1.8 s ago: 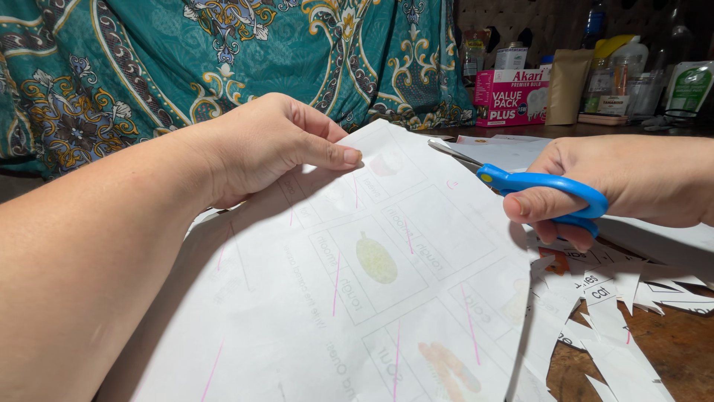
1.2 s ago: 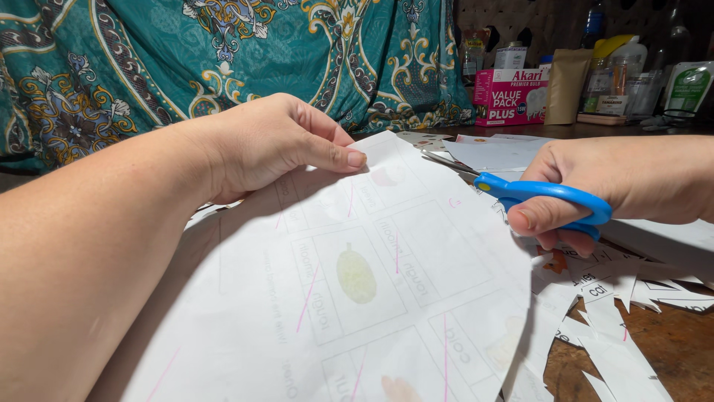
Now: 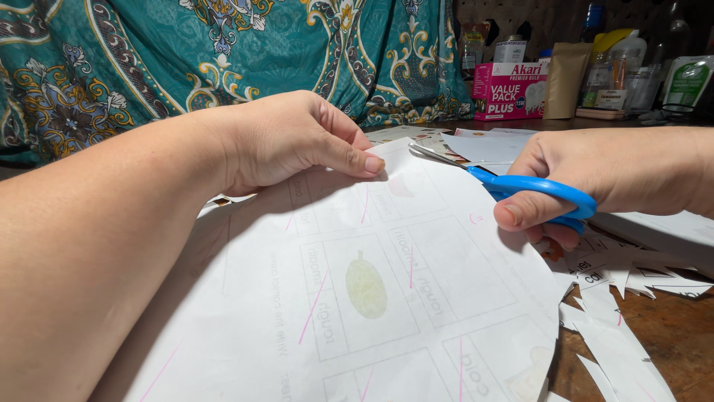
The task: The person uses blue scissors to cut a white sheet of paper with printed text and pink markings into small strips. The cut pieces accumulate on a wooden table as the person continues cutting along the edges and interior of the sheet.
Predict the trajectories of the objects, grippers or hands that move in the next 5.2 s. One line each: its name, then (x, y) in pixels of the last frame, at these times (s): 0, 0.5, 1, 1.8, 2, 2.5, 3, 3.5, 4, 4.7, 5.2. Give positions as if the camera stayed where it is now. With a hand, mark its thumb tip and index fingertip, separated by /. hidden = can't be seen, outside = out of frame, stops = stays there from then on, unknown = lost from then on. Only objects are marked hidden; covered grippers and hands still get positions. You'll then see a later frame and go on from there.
blue scissors: (504, 186) (503, 194) (523, 189) (522, 195) (522, 197) (518, 197) (512, 198) (512, 199) (523, 198) (515, 205) (506, 200)
white printed paper sheet with pink marks: (351, 293) (352, 300) (334, 288) (332, 290) (330, 294) (326, 294) (325, 297) (320, 300) (335, 298) (335, 308) (341, 311)
left hand: (381, 170)/(371, 179) (393, 180)/(378, 190) (365, 170)/(357, 180) (377, 174)/(366, 182) (382, 177)/(372, 186) (383, 175)/(375, 183) (382, 181)/(374, 187) (384, 187)/(381, 191) (348, 185)/(337, 190) (355, 184)/(350, 190) (359, 186)/(349, 191)
right hand: (495, 225)/(535, 235) (503, 239)/(543, 235) (525, 229)/(563, 228) (528, 246)/(556, 239) (526, 250)/(559, 240) (519, 252)/(555, 238) (515, 254)/(547, 237) (521, 257)/(563, 238) (532, 252)/(567, 238) (534, 260)/(575, 235) (517, 258)/(559, 238)

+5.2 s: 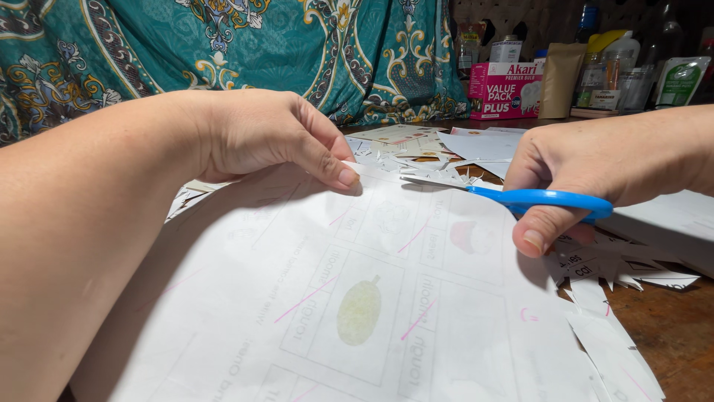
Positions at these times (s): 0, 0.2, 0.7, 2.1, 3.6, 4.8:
blue scissors: (507, 198) (503, 199) (500, 198) (509, 185) (489, 184) (480, 182)
white printed paper sheet with pink marks: (340, 307) (345, 308) (354, 311) (391, 286) (406, 299) (400, 304)
left hand: (360, 182)/(349, 187) (363, 183)/(355, 188) (369, 189)/(363, 192) (345, 169)/(345, 172) (369, 176)/(358, 185) (379, 170)/(364, 183)
right hand: (517, 255)/(559, 236) (516, 253)/(549, 235) (514, 252)/(551, 235) (507, 230)/(543, 225) (477, 235)/(517, 230) (472, 229)/(516, 230)

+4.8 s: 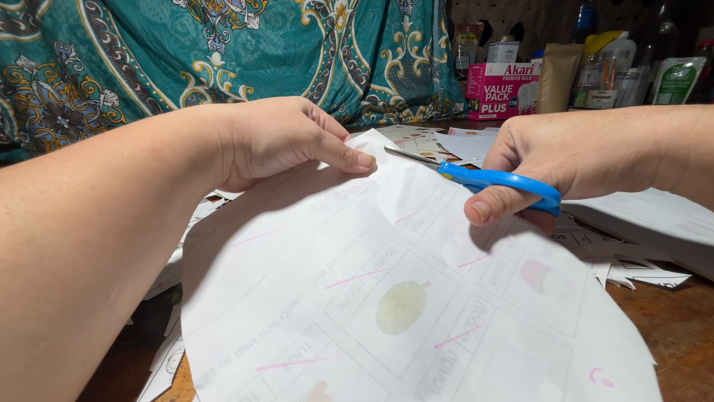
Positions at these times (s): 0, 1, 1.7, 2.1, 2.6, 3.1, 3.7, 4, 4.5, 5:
blue scissors: (474, 179) (468, 184) (500, 141) (506, 146) (501, 152) (501, 163) (495, 170) (493, 170) (488, 171) (486, 169)
white printed paper sheet with pink marks: (396, 299) (396, 310) (386, 203) (389, 194) (362, 197) (337, 215) (321, 241) (311, 249) (307, 253) (310, 255)
left hand: (374, 168)/(360, 181) (386, 178)/(356, 188) (315, 126)/(315, 139) (323, 135)/(321, 129) (315, 139)/(312, 130) (314, 143)/(309, 138) (314, 145)/(302, 143) (312, 149)/(301, 146) (315, 153)/(305, 151) (323, 156)/(316, 155)
right hand: (466, 225)/(510, 226) (461, 227)/(508, 225) (481, 121)/(516, 185) (484, 130)/(514, 182) (484, 142)/(514, 193) (490, 165)/(529, 212) (490, 171)/(530, 208) (488, 169)/(524, 210) (482, 175)/(521, 212) (480, 178)/(525, 212)

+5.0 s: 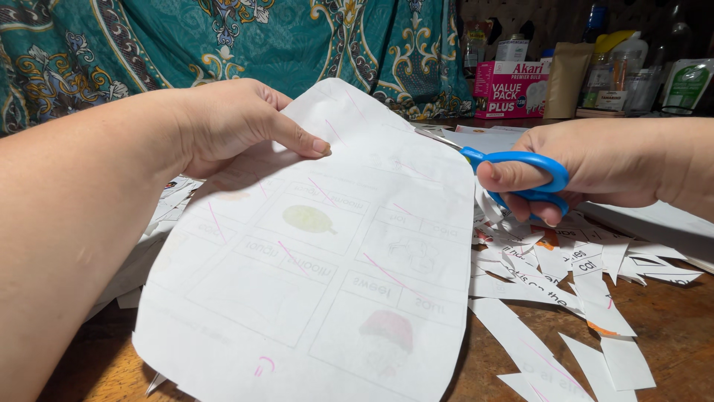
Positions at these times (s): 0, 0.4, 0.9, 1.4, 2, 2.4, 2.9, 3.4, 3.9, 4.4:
blue scissors: (491, 166) (486, 167) (484, 169) (482, 170) (482, 170) (480, 172) (479, 168) (473, 171) (471, 171) (475, 179)
white printed paper sheet with pink marks: (315, 248) (309, 253) (302, 260) (307, 262) (308, 269) (308, 272) (315, 271) (306, 276) (305, 275) (298, 280)
left hand: (330, 150)/(322, 149) (329, 155)/(320, 154) (331, 163)/(323, 160) (341, 153)/(331, 158) (338, 149)/(331, 163) (351, 159)/(338, 169) (356, 161)/(344, 176) (361, 167)/(348, 177) (358, 159)/(340, 169) (364, 174)/(346, 181)
right hand: (485, 175)/(529, 210) (480, 175)/(523, 210) (479, 178)/(521, 214) (479, 180)/(517, 218) (481, 183)/(519, 214) (477, 185)/(516, 211) (469, 181)/(506, 213) (469, 188)/(512, 218) (464, 188)/(511, 217) (475, 202)/(517, 222)

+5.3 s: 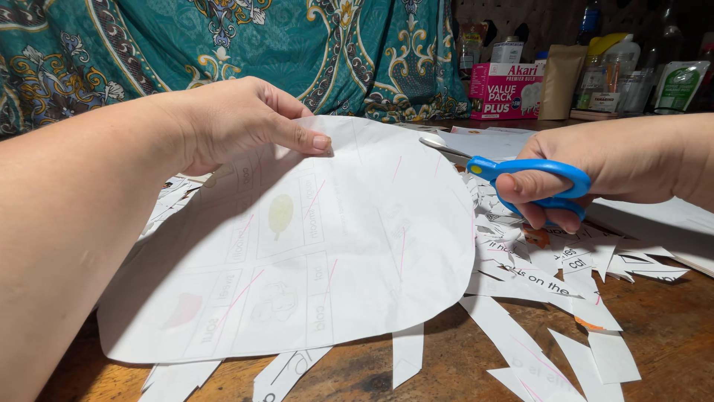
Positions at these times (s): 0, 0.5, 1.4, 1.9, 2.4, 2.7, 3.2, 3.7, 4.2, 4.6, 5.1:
blue scissors: (502, 173) (498, 176) (498, 186) (493, 187) (489, 184) (485, 180) (480, 179) (482, 182) (477, 190) (485, 185) (481, 189)
white printed paper sheet with pink marks: (307, 243) (297, 253) (291, 264) (296, 275) (300, 277) (305, 275) (311, 279) (322, 281) (331, 283) (334, 279) (344, 282)
left hand: (333, 148)/(320, 153) (334, 161)/(316, 165) (342, 176)/(323, 178) (348, 180)/(339, 178) (346, 171)/(330, 180) (353, 168)/(337, 175) (360, 174)/(347, 181) (355, 174)/(333, 185) (369, 183)/(342, 190) (349, 166)/(341, 176) (359, 168)/(350, 179)
right hand: (505, 184)/(542, 216) (500, 192)/(538, 218) (517, 214)/(539, 220) (511, 216)/(535, 220) (503, 217)/(532, 221) (496, 219)/(527, 225) (491, 219)/(515, 226) (492, 220)/(516, 224) (490, 232)/(522, 232) (497, 228)/(525, 230) (491, 232)/(522, 235)

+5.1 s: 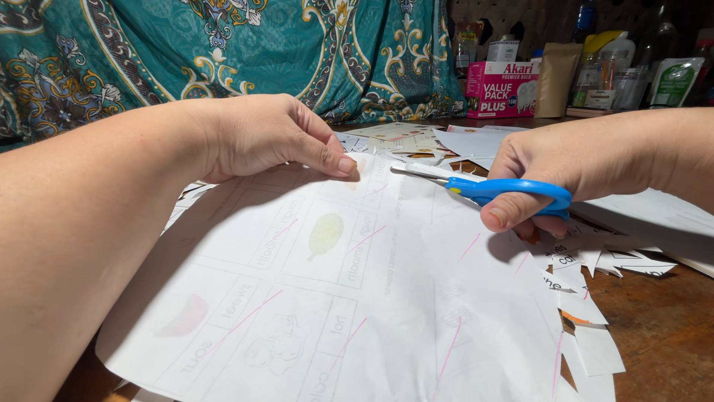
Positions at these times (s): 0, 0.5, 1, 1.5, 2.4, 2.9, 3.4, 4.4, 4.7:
blue scissors: (480, 190) (480, 183) (475, 186) (474, 183) (481, 176) (477, 179) (476, 179) (468, 184) (464, 181)
white printed paper sheet with pink marks: (344, 284) (357, 278) (351, 280) (363, 275) (358, 256) (358, 266) (354, 270) (366, 287) (377, 290)
left hand: (358, 170)/(348, 181) (343, 174)/(330, 184) (345, 170)/(332, 180) (337, 170)/(339, 169) (316, 151)/(311, 153) (322, 159)/(317, 160) (316, 151)/(314, 157) (336, 168)/(325, 170) (340, 171)/(330, 173)
right hand: (490, 233)/(521, 236) (484, 223)/(530, 233) (479, 226)/(521, 236) (475, 216)/(529, 231) (477, 194)/(508, 218) (475, 198)/(529, 228) (478, 203)/(525, 224) (466, 209)/(491, 232) (460, 210)/(485, 227)

